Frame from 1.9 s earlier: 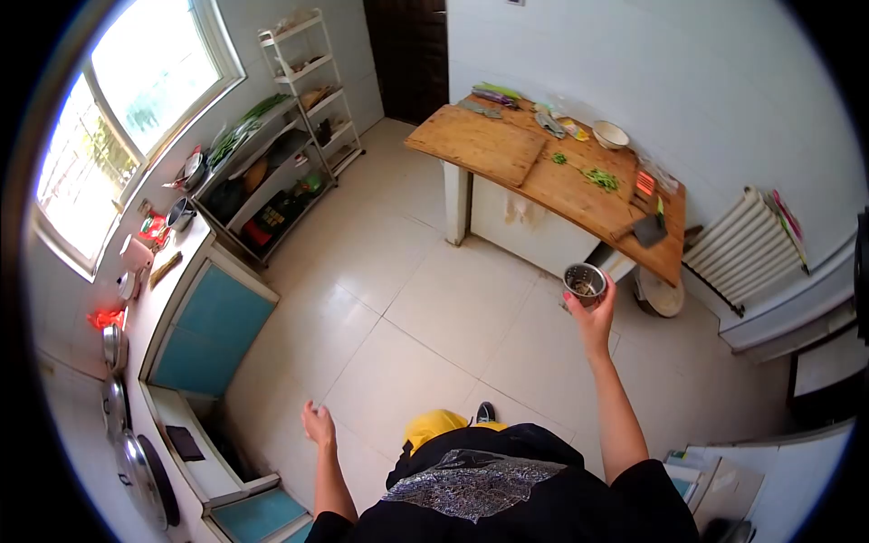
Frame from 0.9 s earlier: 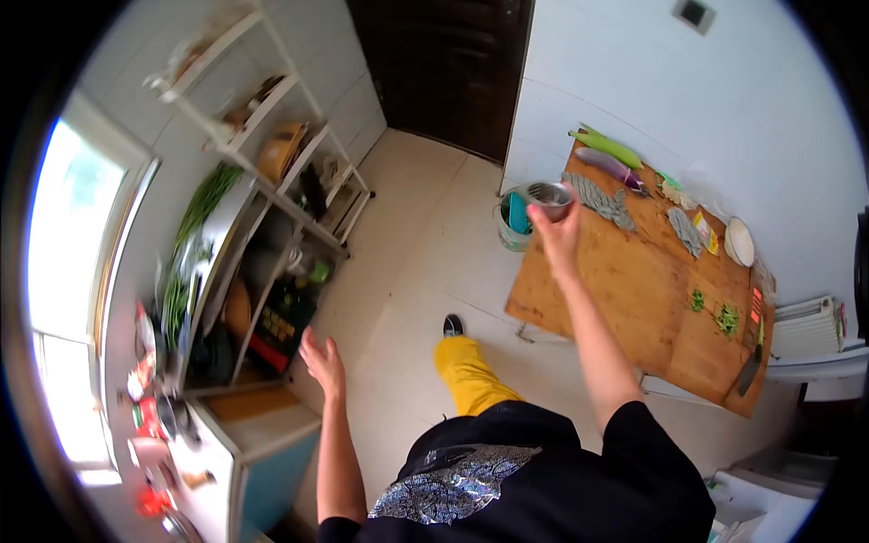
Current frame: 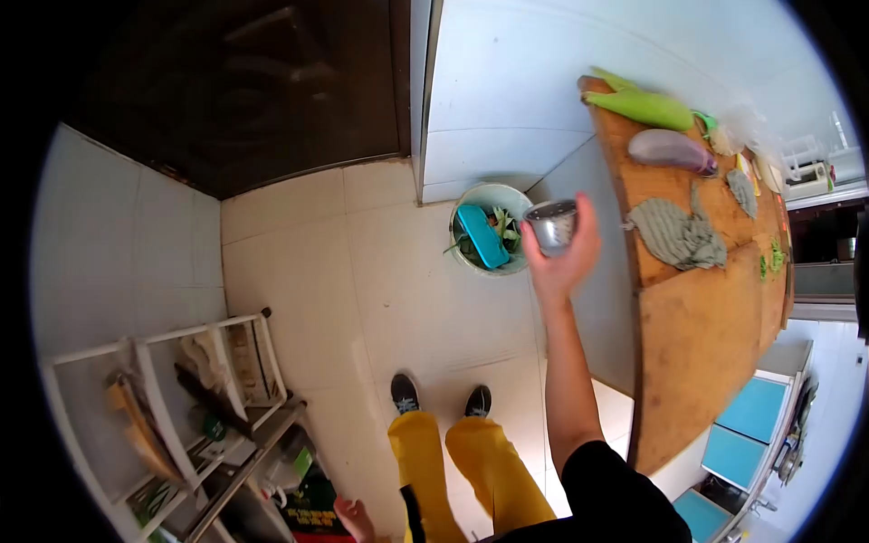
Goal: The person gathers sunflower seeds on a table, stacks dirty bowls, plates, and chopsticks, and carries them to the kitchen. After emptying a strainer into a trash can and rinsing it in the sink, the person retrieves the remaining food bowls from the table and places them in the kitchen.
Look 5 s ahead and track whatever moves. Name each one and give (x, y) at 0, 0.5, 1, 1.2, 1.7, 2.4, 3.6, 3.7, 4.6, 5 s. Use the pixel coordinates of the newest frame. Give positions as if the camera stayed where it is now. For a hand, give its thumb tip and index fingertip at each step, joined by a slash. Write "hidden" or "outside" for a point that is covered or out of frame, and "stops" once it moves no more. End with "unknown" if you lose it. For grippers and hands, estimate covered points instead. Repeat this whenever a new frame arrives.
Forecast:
small metal sink strainer: (553, 225) (522, 219) (649, 354) (745, 437) outside outside (777, 500) (774, 495) (760, 485) (760, 485)
left hand: (354, 501)/(336, 496) (342, 487)/(343, 484) (310, 515)/(272, 492) (624, 542)/(619, 521) (798, 456)/(810, 436) (808, 424)/(816, 414) (798, 480)/(800, 480) (796, 482)/(799, 482) (794, 479)/(796, 476) (800, 474)/(802, 468)
right hand: (519, 221)/(567, 192) (507, 223)/(531, 209) unknown

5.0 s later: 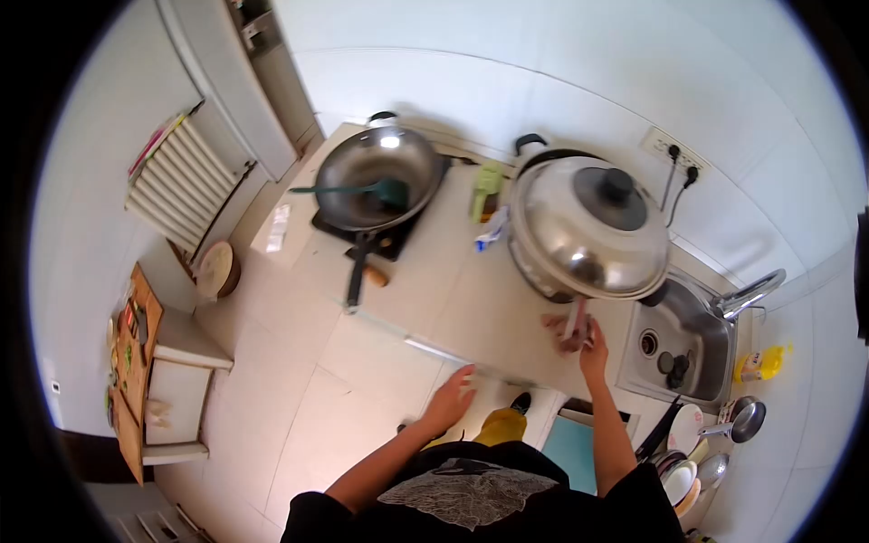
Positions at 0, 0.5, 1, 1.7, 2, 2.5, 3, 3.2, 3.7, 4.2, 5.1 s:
left hand: (470, 390)/(467, 367) (238, 392)/(225, 378) (234, 425)/(229, 424) (214, 156)/(215, 151) (216, 177)/(215, 177) (260, 110)/(260, 110) (321, 49)/(321, 49) (320, 52)/(319, 53) (329, 27)/(328, 28) (314, 48)/(312, 51) (251, 64)/(251, 66)
right hand: (584, 344)/(586, 322) (275, 351)/(261, 332) (258, 234)/(257, 220) (259, 143)/(263, 135) (273, 108)/(277, 101) (318, 66)/(324, 62) (357, 30)/(360, 28) (356, 18)/(358, 17) (371, 19)/(372, 20) (365, 31)/(366, 32) (282, 45)/(283, 46)

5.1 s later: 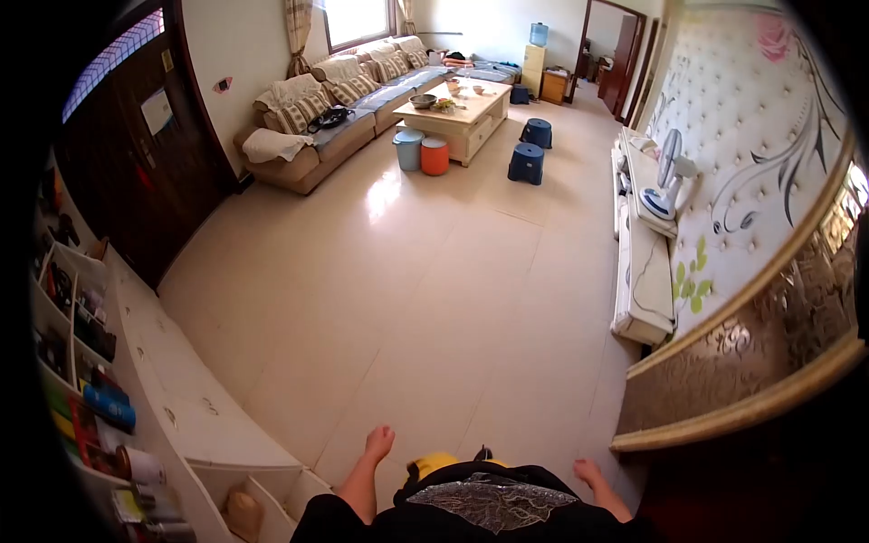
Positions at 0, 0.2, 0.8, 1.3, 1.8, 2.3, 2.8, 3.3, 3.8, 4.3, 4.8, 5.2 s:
small green pepper scrap: hidden hidden hidden hidden (507, 90) (507, 90) (507, 90) (507, 90) (509, 89) (500, 82) (489, 75) hidden
left hand: (390, 431)/(386, 430) (381, 420)/(379, 426) (441, 179)/(438, 183) (457, 164)/(456, 168) (462, 109)/(460, 112) (487, 96)/(485, 99) (478, 91)/(477, 93) (491, 84)/(490, 87) (501, 79)/(500, 82) stops
right hand: (572, 467)/(572, 466) (556, 350)/(555, 347) (560, 234)/(560, 239) (550, 146)/(549, 149) (539, 120)/(538, 123) (543, 100)/(543, 102) (523, 83)/(523, 84) (512, 78)/(512, 78) (508, 83)/(508, 82) (507, 82)/(509, 82) (487, 66)/(487, 67) (473, 74)/(471, 76)

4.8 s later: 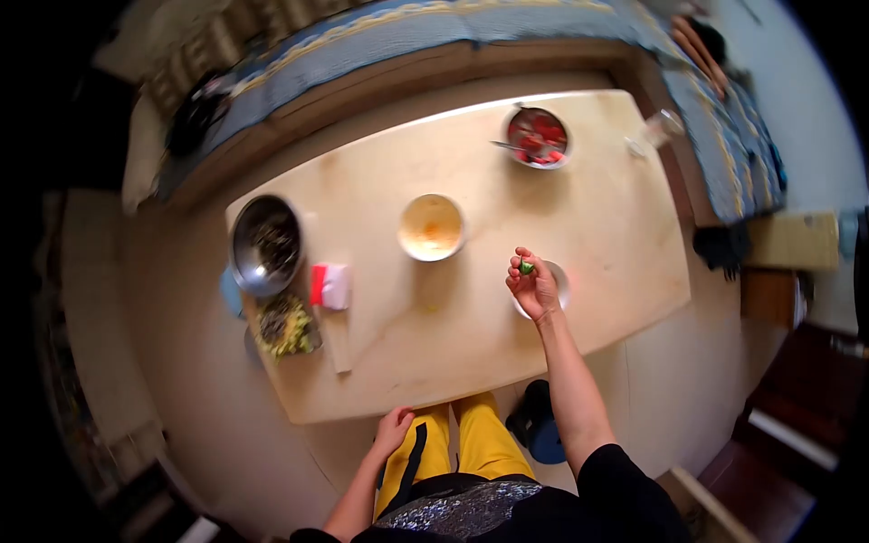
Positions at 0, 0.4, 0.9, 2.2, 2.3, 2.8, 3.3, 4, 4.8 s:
small green pepper scrap: (525, 267) hidden hidden (438, 237) (438, 237) (438, 237) (438, 237) (437, 215) (429, 241)
stack of dirty ceramic bowls: (430, 228) (430, 228) (430, 228) (430, 228) (430, 228) (430, 228) (430, 228) (436, 224) (430, 249)
left hand: (411, 415)/(410, 408) (363, 442)/(363, 436) (357, 443)/(358, 438) (293, 273)/(285, 260) (295, 278)/(287, 265) (327, 288)/(321, 274) (355, 290)/(346, 274) (424, 230)/(425, 231) unknown
right hand: (528, 256)/(523, 254) (306, 328)/(302, 327) (314, 304)/(313, 297) (453, 375)/(450, 366) (448, 376)/(444, 368) (471, 380)/(466, 374) (485, 384)/(481, 380) (574, 312)/(585, 310) (553, 156)/(548, 152)

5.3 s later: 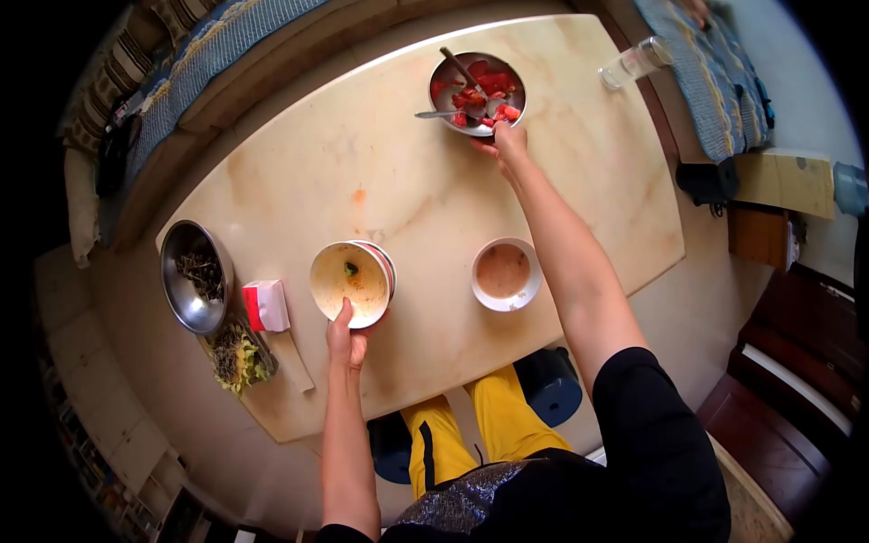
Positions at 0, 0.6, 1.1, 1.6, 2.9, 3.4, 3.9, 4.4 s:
small green pepper scrap: (350, 269) (345, 313) (329, 300) (351, 303) hidden hidden hidden hidden
stack of dirty ceramic bowls: (352, 284) (349, 326) (335, 311) (354, 310) (350, 385) (349, 523) hidden hidden
steel bowl of tomatoes with spoons: (478, 94) (407, 241) (407, 314) (391, 365) (341, 431) outside outside hidden
white bowl of pinkish soup: (505, 274) (505, 274) (505, 274) (505, 274) (498, 289) (474, 406) (353, 516) (270, 529)
left hand: (346, 299)/(350, 287) (343, 348)/(343, 335) (335, 338)/(342, 326) (360, 370)/(370, 352) (329, 445)/(341, 421) outside outside unknown
right hand: (493, 127)/(489, 120) (430, 281)/(431, 269) (434, 365)/(442, 333) (431, 403)/(431, 368) (522, 301)/(514, 297) (485, 435)/(484, 422) outside/(353, 534) outside/(263, 541)

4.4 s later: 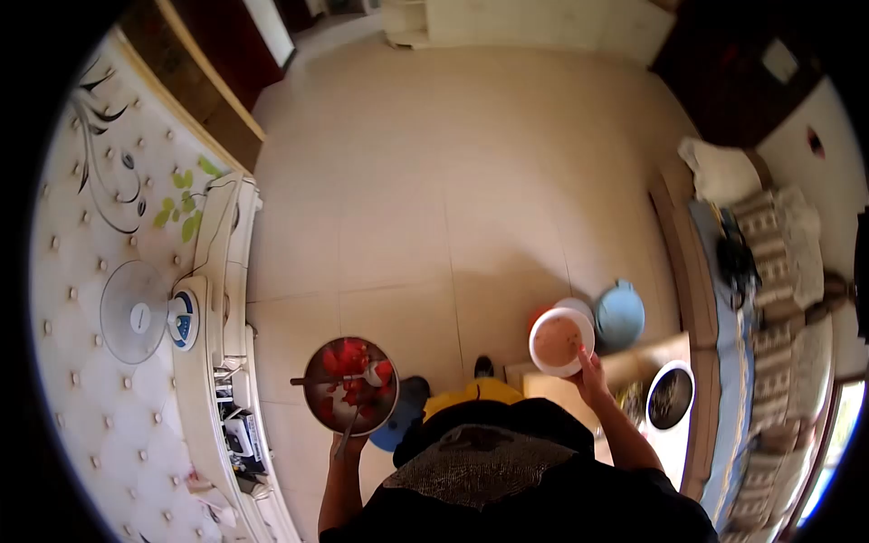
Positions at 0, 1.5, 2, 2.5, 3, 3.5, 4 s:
white bowl of pinkish soup: (561, 341) (360, 10) outside outside outside outside outside
right hand: (584, 344)/(573, 342) (365, 2)/(366, 10) outside outside outside outside outside

